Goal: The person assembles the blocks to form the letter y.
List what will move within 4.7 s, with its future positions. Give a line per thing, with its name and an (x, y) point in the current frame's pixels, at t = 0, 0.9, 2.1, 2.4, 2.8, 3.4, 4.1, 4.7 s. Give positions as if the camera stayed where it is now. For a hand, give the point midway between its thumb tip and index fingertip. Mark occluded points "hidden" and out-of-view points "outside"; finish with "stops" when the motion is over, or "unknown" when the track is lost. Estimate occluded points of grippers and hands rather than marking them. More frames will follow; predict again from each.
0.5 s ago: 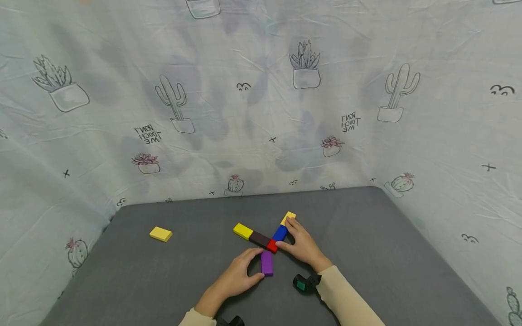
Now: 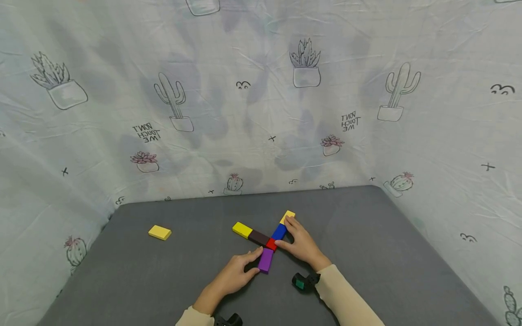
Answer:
left hand: (260, 262) (259, 260) (251, 252) (229, 242) (187, 234) (149, 235) (150, 234) (153, 233)

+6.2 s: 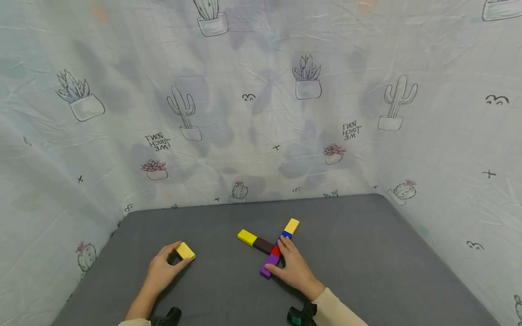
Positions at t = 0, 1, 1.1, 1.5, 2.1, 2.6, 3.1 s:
pale yellow block: (185, 252) (242, 278) (246, 282) (253, 286) (254, 286) (257, 283) hidden
left hand: (182, 251) (243, 278) (246, 282) (254, 288) stops

